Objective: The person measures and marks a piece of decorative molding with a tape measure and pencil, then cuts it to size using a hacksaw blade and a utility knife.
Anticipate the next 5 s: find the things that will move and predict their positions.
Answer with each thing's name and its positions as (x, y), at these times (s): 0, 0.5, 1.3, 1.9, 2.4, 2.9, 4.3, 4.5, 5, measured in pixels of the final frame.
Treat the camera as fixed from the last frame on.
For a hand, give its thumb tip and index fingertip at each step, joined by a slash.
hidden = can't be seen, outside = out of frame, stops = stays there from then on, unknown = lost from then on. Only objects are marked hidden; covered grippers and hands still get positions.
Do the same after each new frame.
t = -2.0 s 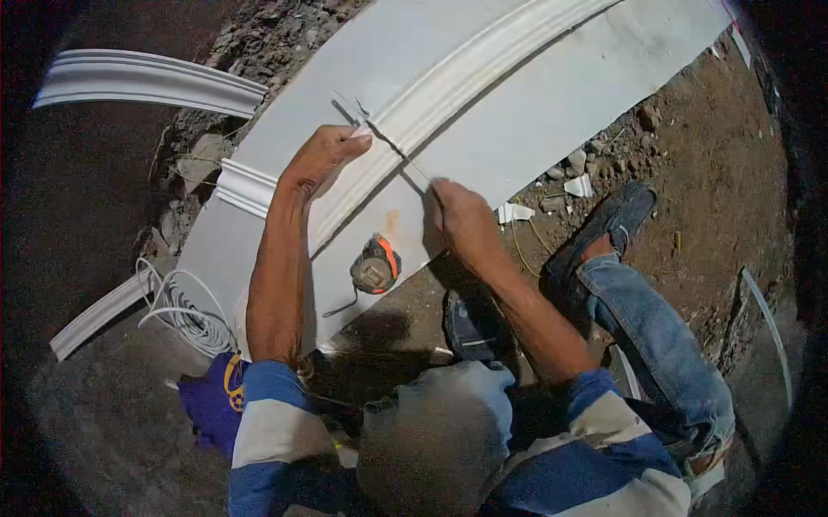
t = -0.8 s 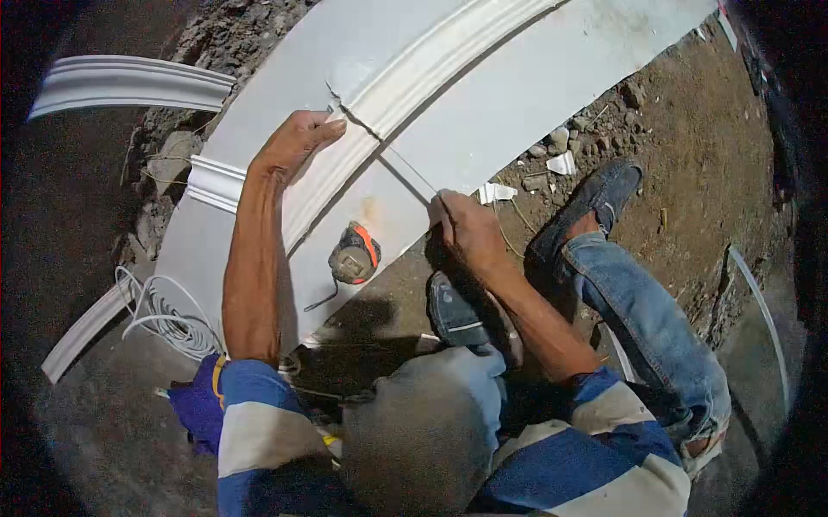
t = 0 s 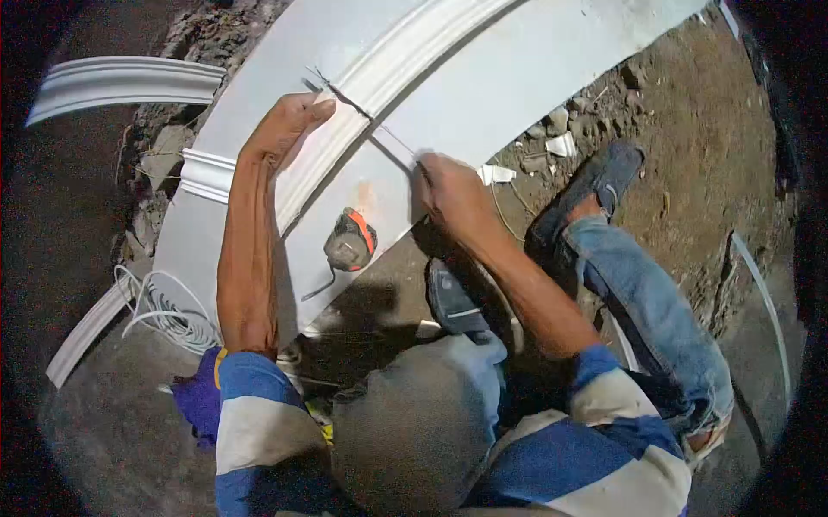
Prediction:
hacksaw blade: (375, 124) (345, 96) (359, 109) (339, 92) (356, 110) (341, 88) (524, 66) (545, 74) (549, 72)
long white molding: (440, 28) (447, 21) (449, 18) (447, 23) (472, 28) (447, 24) outside stops
shorter white molding piece: (301, 181) (300, 176) (301, 182) (301, 178) (308, 197) (303, 181) (248, 220) (246, 223) (219, 271)
left hand: (336, 103)/(341, 117) (333, 103)/(335, 116) (335, 105)/(336, 115) (337, 101)/(333, 123) (345, 120)/(331, 135) (349, 104)/(343, 117) (240, 224)/(225, 221) (232, 234)/(227, 240) (196, 274)/(205, 275)
right hand: (429, 174)/(430, 173) (401, 155)/(405, 151) (413, 164)/(416, 162) (393, 147)/(395, 142) (402, 155)/(404, 149) (392, 139)/(396, 133) (537, 138)/(532, 138) (545, 143)/(532, 137) (547, 142)/(538, 139)

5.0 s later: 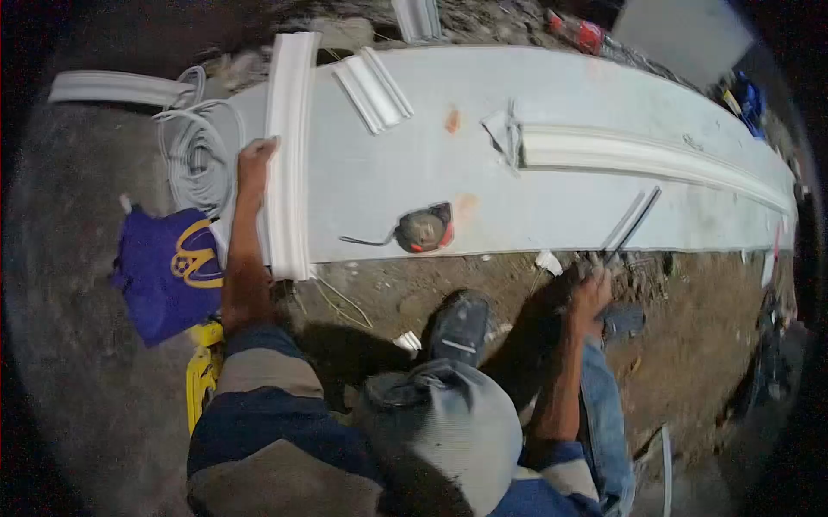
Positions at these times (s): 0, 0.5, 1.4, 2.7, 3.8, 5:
hacksaw blade: (634, 225) (637, 212) (645, 199) (627, 208) stops
orange and gray tape measure: (424, 229) (424, 229) (437, 225) (426, 191) (422, 184) (422, 193)
left hand: (273, 137)/(275, 147) (486, 155)/(470, 139) (449, 246)/(449, 191) (474, 178)/(456, 175) (478, 163)/(458, 164) (474, 170)/(457, 168)
right hand: (600, 266)/(593, 262) (608, 238)/(597, 238) (619, 227)/(617, 227) (556, 176)/(560, 172) (552, 174)/(557, 167) (548, 180)/(556, 174)

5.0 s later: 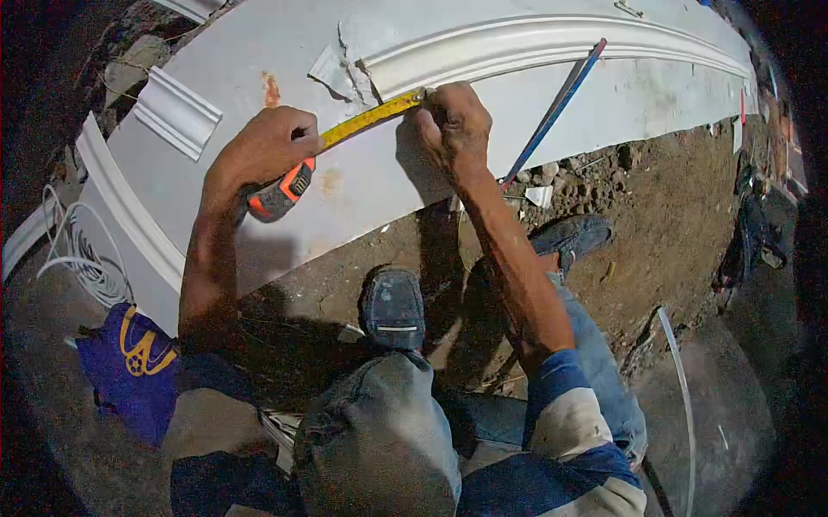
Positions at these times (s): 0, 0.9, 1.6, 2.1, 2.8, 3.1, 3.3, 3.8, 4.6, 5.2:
hacksaw blade: (556, 112) (556, 112) (645, 82) (569, 42) (429, 9) (426, 57) (401, 66) (395, 79) (404, 80) (405, 80)
long white molding: (563, 37) (563, 37) (563, 37) (563, 37) (597, 38) (592, 36) (602, 38) stops
orange and gray tape measure: (281, 190) (299, 216) (257, 214) stops
left hand: (316, 143)/(298, 149) (341, 184)/(331, 178) (334, 139)/(325, 125) (390, 106)/(389, 115) (391, 106)/(395, 111) (392, 96)/(389, 106) (397, 95)/(391, 101) stops
right hand: (424, 111)/(432, 99) (428, 165)/(437, 150) (608, 151)/(608, 148) (733, 117)/(713, 92) (489, 87)/(493, 88) (488, 133)/(487, 120) (477, 131)/(472, 111) (471, 140)/(472, 129) (480, 145)/(479, 134) (478, 150)/(476, 137)

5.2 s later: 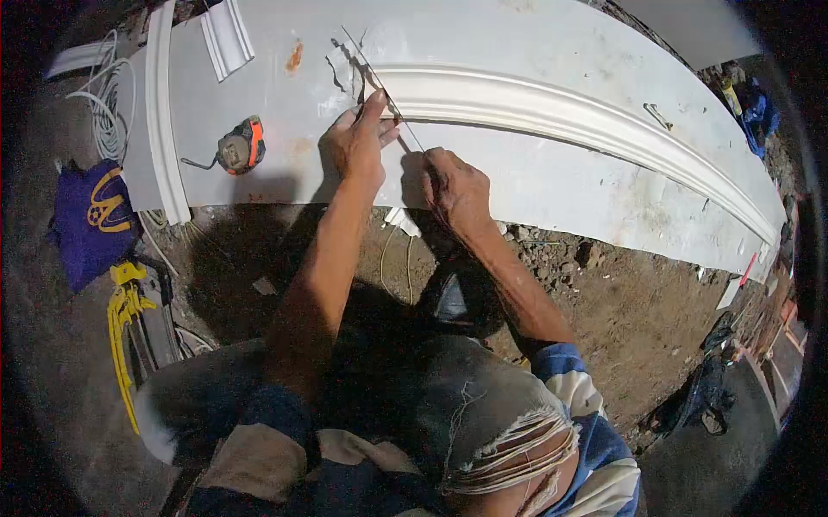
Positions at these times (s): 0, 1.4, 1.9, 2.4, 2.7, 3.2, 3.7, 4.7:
hacksaw blade: (383, 89) (381, 89) (385, 92) (374, 76) (376, 81) (385, 90) (388, 96) (395, 102)
long white molding: (598, 123) (586, 116) (589, 113) (600, 127) (601, 135) (630, 144) stops
right hand: (424, 174)/(427, 163) (431, 165)/(432, 164) (427, 165)/(432, 163) (416, 153)/(425, 150) (419, 156)/(426, 149) (426, 166)/(433, 161) (430, 168)/(437, 165) (437, 175)/(441, 169)

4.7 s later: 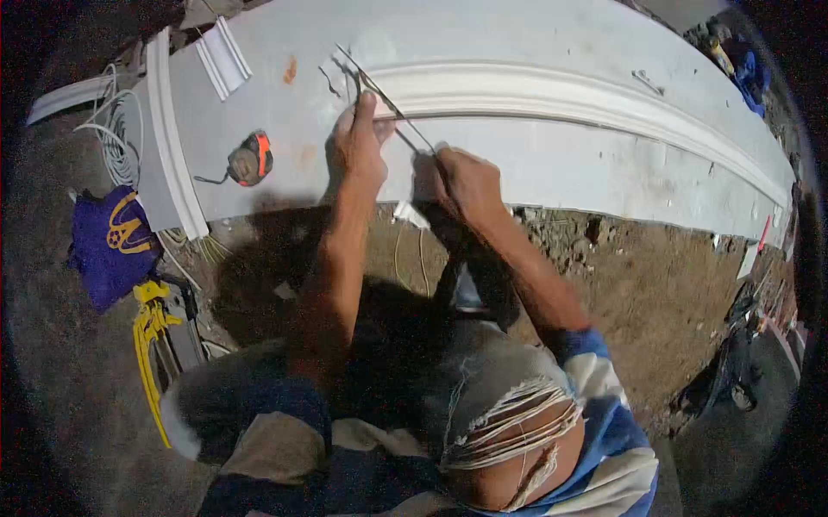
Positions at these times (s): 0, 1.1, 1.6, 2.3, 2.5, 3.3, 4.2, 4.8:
hacksaw blade: (387, 101) (364, 76) (393, 105) (382, 97) (371, 85) (357, 67) stops
long white molding: (593, 98) (595, 99) (597, 102) (595, 99) (590, 87) (570, 73) (575, 73) (576, 78)
left hand: (366, 95)/(370, 99) (365, 90)/(371, 96) (364, 92)/(365, 97) (358, 89)/(363, 93) (346, 78)/(357, 93) (355, 74)/(349, 87) stops
right hand: (436, 165)/(438, 159) (416, 141)/(424, 136) (440, 172)/(443, 166) (429, 156)/(435, 150) (421, 151)/(425, 145) (400, 131)/(406, 126) (401, 120)/(403, 114) (402, 123)/(405, 115)

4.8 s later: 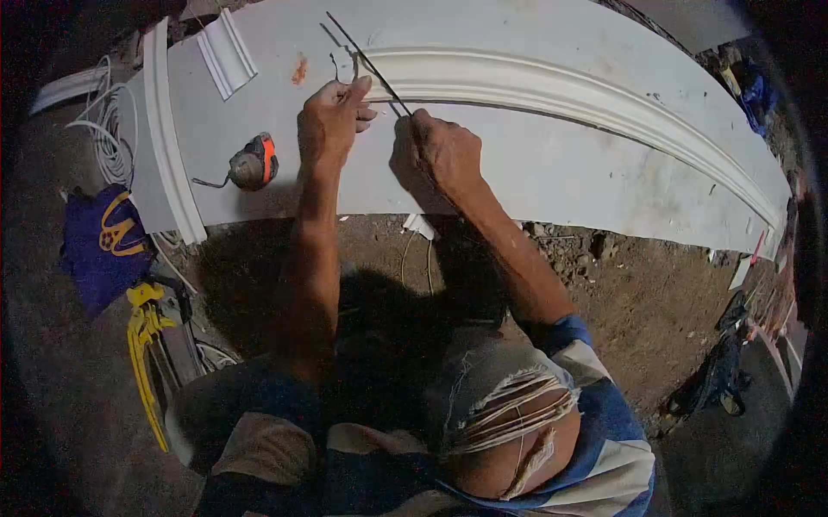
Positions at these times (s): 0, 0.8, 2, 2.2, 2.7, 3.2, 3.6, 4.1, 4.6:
hacksaw blade: (371, 66) (393, 93) (363, 55) (391, 90) (371, 67) (385, 86) (366, 61) (392, 93) (364, 56)
right hand: (419, 134)/(421, 126) (428, 153)/(435, 144) (407, 118)/(411, 115) (423, 139)/(427, 130) (413, 139)/(420, 135) (426, 153)/(432, 150) (405, 128)/(414, 124) (433, 162)/(439, 158) (404, 119)/(412, 116)

